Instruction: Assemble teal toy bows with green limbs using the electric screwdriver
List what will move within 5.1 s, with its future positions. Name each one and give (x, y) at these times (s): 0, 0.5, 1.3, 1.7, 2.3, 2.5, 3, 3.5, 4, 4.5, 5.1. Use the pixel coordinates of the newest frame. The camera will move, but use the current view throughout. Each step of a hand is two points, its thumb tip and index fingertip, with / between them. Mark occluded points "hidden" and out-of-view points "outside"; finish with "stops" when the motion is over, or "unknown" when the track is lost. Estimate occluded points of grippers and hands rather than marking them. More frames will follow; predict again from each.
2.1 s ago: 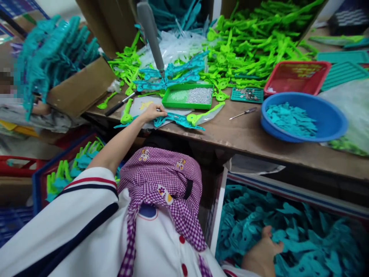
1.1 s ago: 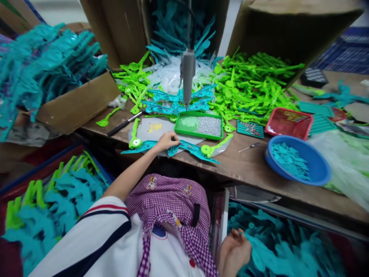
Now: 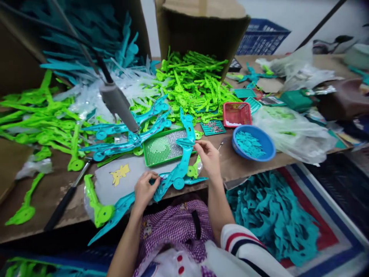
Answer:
left hand: (159, 177)/(158, 180) (159, 177)/(158, 180) (159, 176)/(157, 180) (159, 177)/(157, 180) (160, 177)/(158, 180) (159, 177)/(159, 178) (160, 180)/(165, 183) (159, 180)/(166, 182) (168, 183)/(166, 184) (166, 181)/(165, 186) (165, 181)/(165, 186)
right hand: (197, 146)/(196, 144) (209, 129)/(208, 129) (193, 126)/(193, 126) (191, 129)/(190, 130) (202, 116)/(200, 120) (178, 162)/(179, 162) (170, 183)/(171, 180) (170, 181)/(174, 181) (169, 182)/(172, 181) (166, 179)/(169, 179) (163, 181)/(169, 182)

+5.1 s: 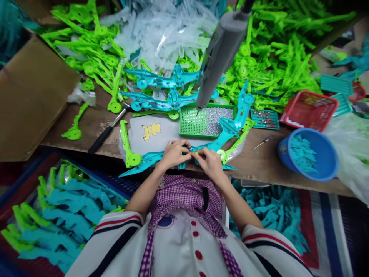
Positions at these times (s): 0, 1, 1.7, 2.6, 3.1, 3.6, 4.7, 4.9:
teal bow cover half: (228, 129) (228, 129) (228, 129) (222, 128) (221, 127) (225, 131) (213, 147) (214, 146)
left hand: (191, 154)/(189, 158) (189, 152)/(186, 158) (187, 153)/(186, 158) (187, 153)/(186, 159) (187, 152)/(186, 157) (188, 152)/(186, 158) (138, 156)/(145, 150) (138, 149)/(148, 141)
right hand: (192, 153)/(195, 156) (239, 118)/(235, 119) (243, 87)/(242, 89) (236, 90)/(234, 89) (235, 90)/(232, 89) (272, 131)/(268, 127) (277, 152)/(275, 136) (289, 160)/(282, 136)

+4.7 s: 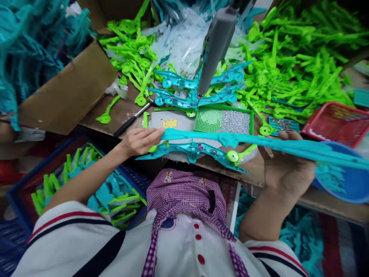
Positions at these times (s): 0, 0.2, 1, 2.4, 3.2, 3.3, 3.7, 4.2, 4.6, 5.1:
teal bow cover half: (228, 139) (229, 138) (206, 145) (192, 151) (194, 149) (194, 149) (193, 147) (194, 147) (202, 145) (202, 145)
left hand: (156, 141)/(164, 137) (158, 135)/(167, 129) (155, 149)/(163, 139) (147, 156)/(156, 149) (148, 155)/(156, 146) (149, 155)/(157, 146) (148, 151)/(156, 143) (182, 149)/(186, 140) (190, 148)/(194, 140) (191, 149)/(194, 143)
right hand: (295, 150)/(294, 136) (307, 157)/(302, 136) (305, 157)/(276, 143) (240, 168)/(241, 161) (239, 166)/(237, 162) (240, 166)/(237, 163) (236, 167)/(234, 163) (192, 161)/(187, 151) (202, 160)/(198, 149) (204, 159)/(198, 150)

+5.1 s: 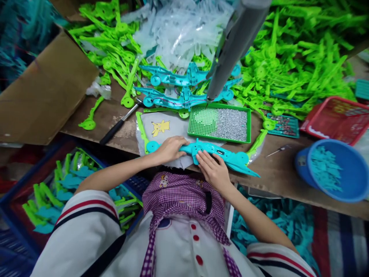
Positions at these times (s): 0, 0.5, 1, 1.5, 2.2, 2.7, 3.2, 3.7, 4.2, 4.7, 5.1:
gray electric screwdriver: (235, 48) (209, 50) (239, 83) (236, 85) (228, 115) (213, 124) (237, 84) (237, 86) (243, 86) (249, 154) (236, 162)
right hand: (200, 165)/(193, 156) (201, 70)/(210, 49) (223, 84)/(216, 92) (221, 84)/(216, 89) (209, 122)/(202, 122) (198, 129)/(195, 129) (221, 92)/(210, 91) (223, 90)/(213, 94) (237, 86)/(220, 91) (230, 160)/(217, 148) (218, 169)/(211, 157)

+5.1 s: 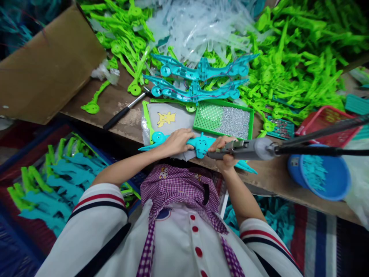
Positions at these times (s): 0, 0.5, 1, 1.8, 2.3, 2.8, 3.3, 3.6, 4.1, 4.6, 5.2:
gray electric screwdriver: (247, 149) (257, 106) (226, 88) stops
left hand: (193, 147)/(195, 140) (185, 143)/(188, 129) (149, 146)/(148, 146) (155, 148)/(150, 144) (144, 134)/(145, 133) (157, 136)/(152, 134) (163, 135)/(164, 131) (162, 136)/(163, 129) (165, 134)/(163, 133) (166, 136)/(163, 136) (165, 133)/(165, 135)
right hand: (225, 158)/(217, 148) (234, 113)/(225, 109) (168, 147)/(163, 136) (167, 146)/(166, 134) (168, 148)/(166, 137) (172, 148)/(167, 135) (174, 146)/(168, 136) (188, 126)/(188, 109) (173, 136)/(178, 134) (174, 139)/(176, 135) (167, 133)/(168, 127)

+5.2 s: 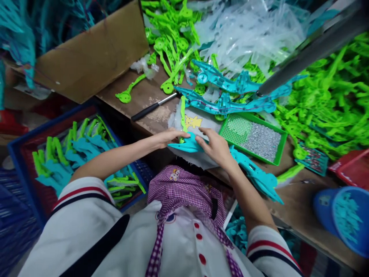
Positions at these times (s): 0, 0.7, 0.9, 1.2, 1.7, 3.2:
teal bow half with green limbs: (229, 158) (238, 163) (238, 164) (226, 165) (227, 171) (232, 178)
teal bow cover half: (232, 155) (240, 157) (239, 159) (226, 160) (224, 165) (232, 171)
left hand: (190, 136)/(188, 138) (198, 123)/(199, 126) (198, 123)/(200, 126) (195, 135)/(196, 134) (196, 150)/(191, 150) (193, 176)/(195, 164)
right hand: (195, 138)/(195, 131) (193, 129)/(190, 129) (193, 130)/(188, 128) (201, 128)/(199, 120) (181, 119)/(187, 115) (197, 152)/(196, 128)

